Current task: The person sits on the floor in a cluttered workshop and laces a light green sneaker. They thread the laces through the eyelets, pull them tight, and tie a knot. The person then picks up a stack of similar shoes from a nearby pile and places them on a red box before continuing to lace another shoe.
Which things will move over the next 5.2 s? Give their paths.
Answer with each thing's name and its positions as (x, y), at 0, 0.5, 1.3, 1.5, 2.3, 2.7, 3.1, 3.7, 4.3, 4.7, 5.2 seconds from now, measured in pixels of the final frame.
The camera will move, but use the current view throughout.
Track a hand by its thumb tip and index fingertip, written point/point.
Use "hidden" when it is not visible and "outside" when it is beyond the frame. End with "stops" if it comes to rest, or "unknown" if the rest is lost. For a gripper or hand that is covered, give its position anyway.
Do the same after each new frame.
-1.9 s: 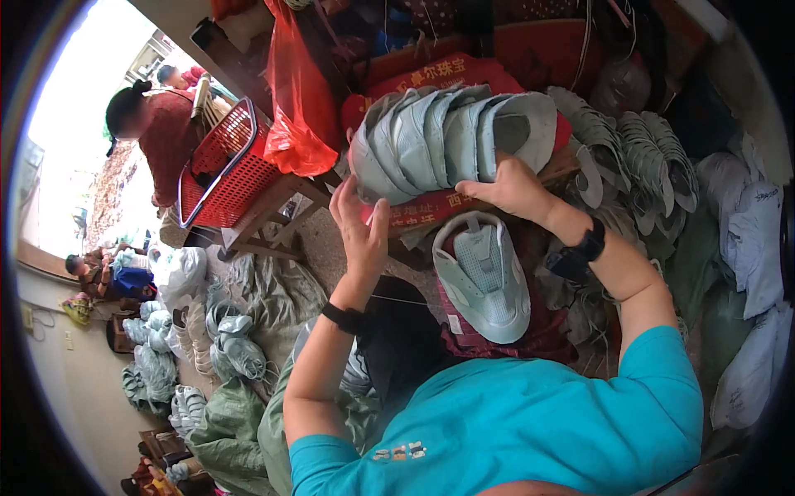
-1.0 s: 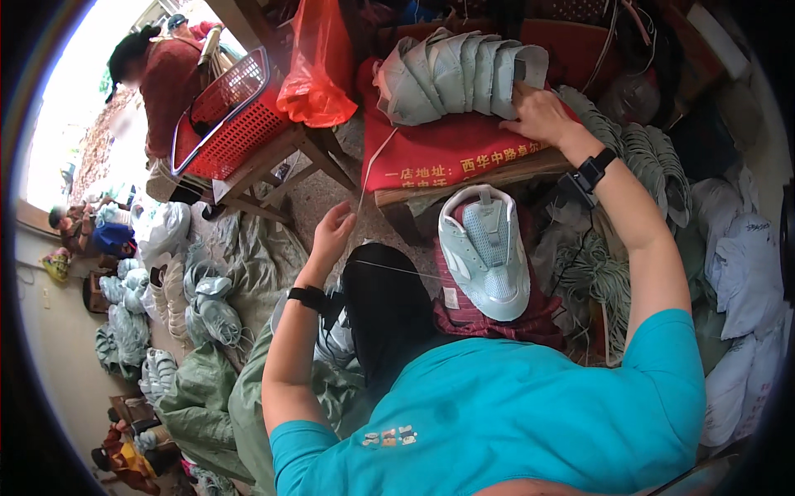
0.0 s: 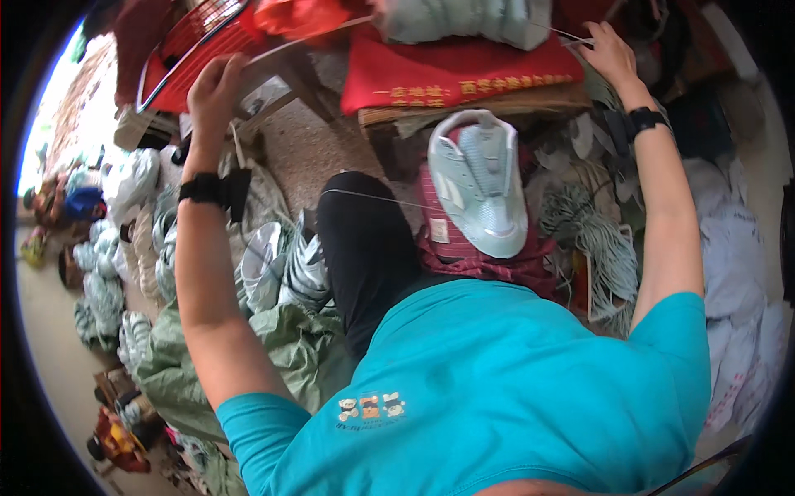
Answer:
white bundling string: (320, 35) (356, 52) stops
light green shoelace: hidden hidden hidden (555, 221) (524, 218) (492, 209) (496, 193) (492, 194) (485, 196) (483, 198) (408, 202)
left hand: (237, 58)/(242, 56) (373, 182)/(375, 174) (419, 216)/(426, 207) (464, 237)/(477, 210) (458, 239)/(460, 253) (494, 221)/(489, 234) (479, 209)/(485, 191) (471, 206)/(483, 194) (477, 213)/(479, 196) (478, 209)/(475, 193) (494, 210)/(488, 201)
right hand: (579, 42)/(585, 24) (588, 142)/(589, 138) (585, 228)/(584, 230) (554, 213)/(549, 208) (592, 202)/(593, 199) (509, 219)/(491, 202) (514, 195)/(514, 188) (501, 198)/(507, 192) (497, 197)/(495, 194) (498, 196)/(503, 190) (516, 198)/(509, 187)

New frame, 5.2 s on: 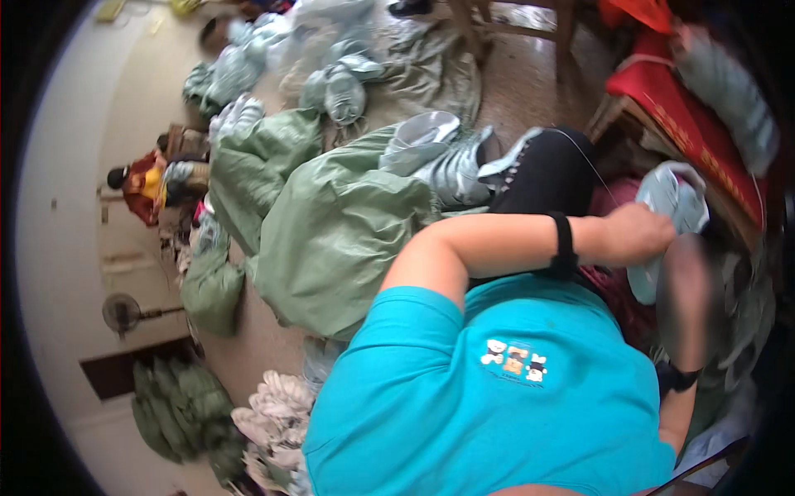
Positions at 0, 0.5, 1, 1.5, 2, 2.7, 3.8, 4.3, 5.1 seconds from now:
light green sneaker upper: (668, 217) (663, 221) (663, 221) (663, 221) (663, 221) (665, 227) (677, 239) (672, 232) (680, 227)
light green shoelace: (612, 187) (555, 137) (607, 217) (657, 251) (653, 243) (655, 233) (670, 235) (663, 236) (673, 244)
left hand: (655, 253)/(655, 243) (396, 88)/(397, 86) (404, 103)/(411, 98) (641, 225)/(633, 230) (646, 231)/(631, 244) (639, 223)/(656, 213) (712, 209)/(706, 221) (690, 205)/(676, 228) (671, 235)/(671, 230)
right hand: (670, 261)/(672, 249) (688, 266)/(687, 268) (704, 288)/(698, 287) (711, 358)/(702, 346) (715, 319)/(711, 310) (685, 245)/(674, 242) (676, 253)/(670, 254) (670, 251)/(666, 254) (672, 255)/(684, 239)

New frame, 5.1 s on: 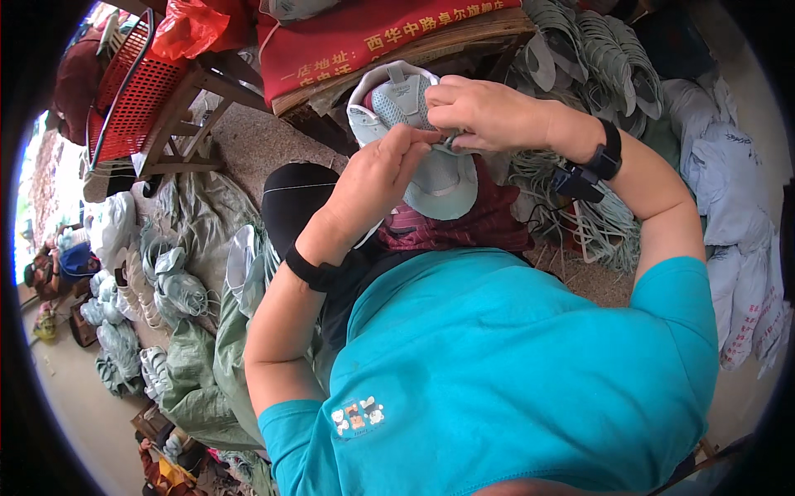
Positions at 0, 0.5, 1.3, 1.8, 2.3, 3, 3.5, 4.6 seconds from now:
light green shoelace: (442, 145) (405, 166) (414, 148) (505, 189) (406, 126) (343, 127) (356, 120) (407, 155)
left hand: (424, 148)/(425, 140) (386, 112)/(397, 117) (408, 95)/(395, 76) (489, 225)/(502, 256) outside/(336, 62) (160, 132)/(186, 167) (158, 144)/(159, 143) (366, 160)/(373, 164)
right hand: (458, 146)/(448, 126) (426, 124)/(437, 130) (424, 91)/(408, 88) unknown

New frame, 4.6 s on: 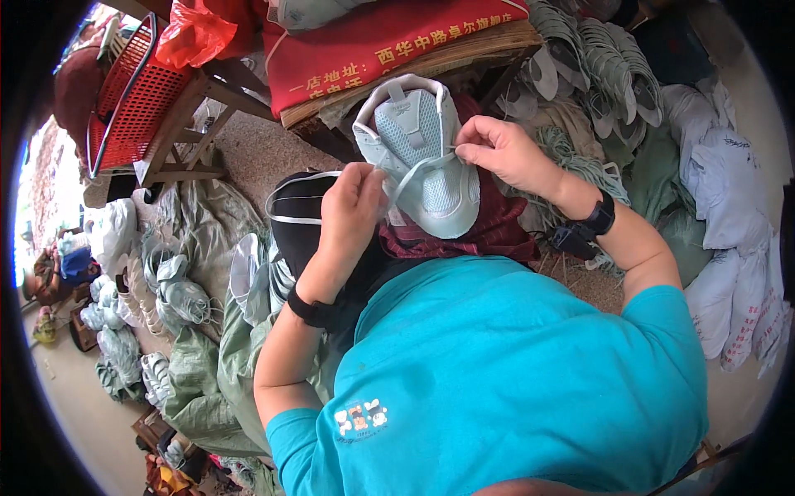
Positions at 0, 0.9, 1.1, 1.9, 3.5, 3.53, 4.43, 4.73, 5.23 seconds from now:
light green shoelace: (416, 169) (417, 168) (408, 177) (421, 164) (416, 153) (417, 154) (412, 157) (397, 162) (368, 156)
left hand: (375, 173)/(381, 177) (394, 168)/(390, 154) (390, 175)/(392, 154) (411, 135)/(423, 156) (362, 182)/(361, 169) (384, 190)/(387, 176) (392, 182)/(392, 172) (314, 146)/(310, 144) (158, 217)/(164, 224)
right hand: (460, 151)/(459, 148) (458, 141)/(438, 131) (465, 137)/(448, 125) (423, 144)/(435, 153) (500, 102)/(491, 95) (471, 139)/(462, 132) (453, 151)/(444, 143) (446, 159)/(440, 154) (445, 146)/(434, 133)

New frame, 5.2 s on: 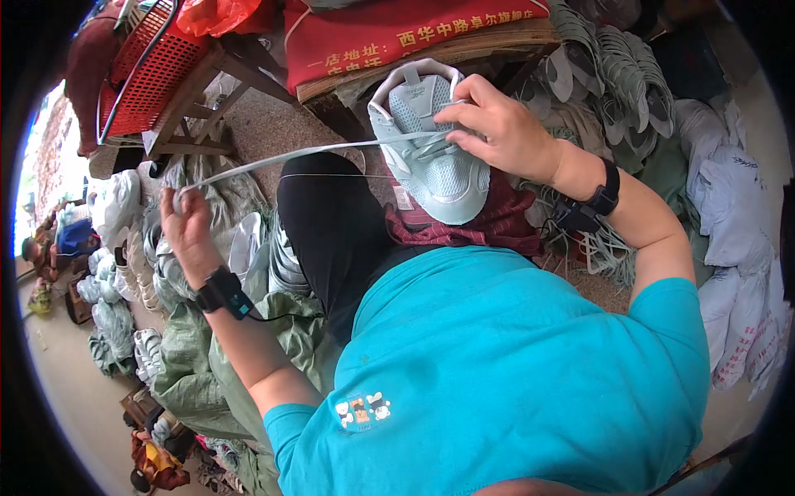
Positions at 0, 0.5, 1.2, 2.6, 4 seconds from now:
light green shoelace: (379, 141) (419, 145) (432, 137) (428, 143) (435, 140)
left hand: (162, 187)/(168, 194) (399, 177)/(402, 165) (412, 149)/(399, 153) (371, 145)/(382, 141) (413, 157)/(415, 143)
right hand: (460, 132)/(450, 117) (432, 128)/(431, 112) (449, 112)/(440, 109) (473, 124)/(471, 120) (450, 117)/(452, 109)

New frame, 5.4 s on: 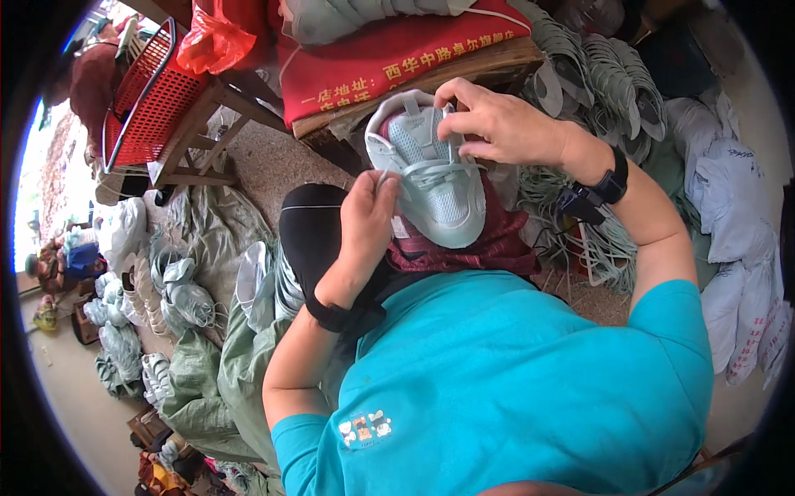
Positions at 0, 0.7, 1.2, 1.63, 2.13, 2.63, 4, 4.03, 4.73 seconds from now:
light green sneaker upper: (430, 169) (429, 168) (422, 166) (423, 168) (423, 172) (423, 175) stops
light green shoelace: (429, 172) (431, 171) (415, 174) (424, 174) (426, 178) (430, 170) (396, 189) (393, 191) (395, 180)
left hand: (391, 180)/(396, 185) (403, 182)/(414, 207) (400, 178)/(407, 203) (396, 176)/(384, 185) (394, 185)/(394, 162) (410, 148)/(404, 152) (361, 107)/(382, 115) (346, 104)/(370, 109) (352, 170)/(356, 163)
right hand: (468, 149)/(450, 132) (462, 159)/(462, 147) (436, 180)/(434, 179) (448, 144)/(441, 138) (449, 146)/(441, 140) (442, 142)/(441, 138) (433, 147)/(416, 127) (429, 148)/(412, 128) (418, 152)/(404, 147)

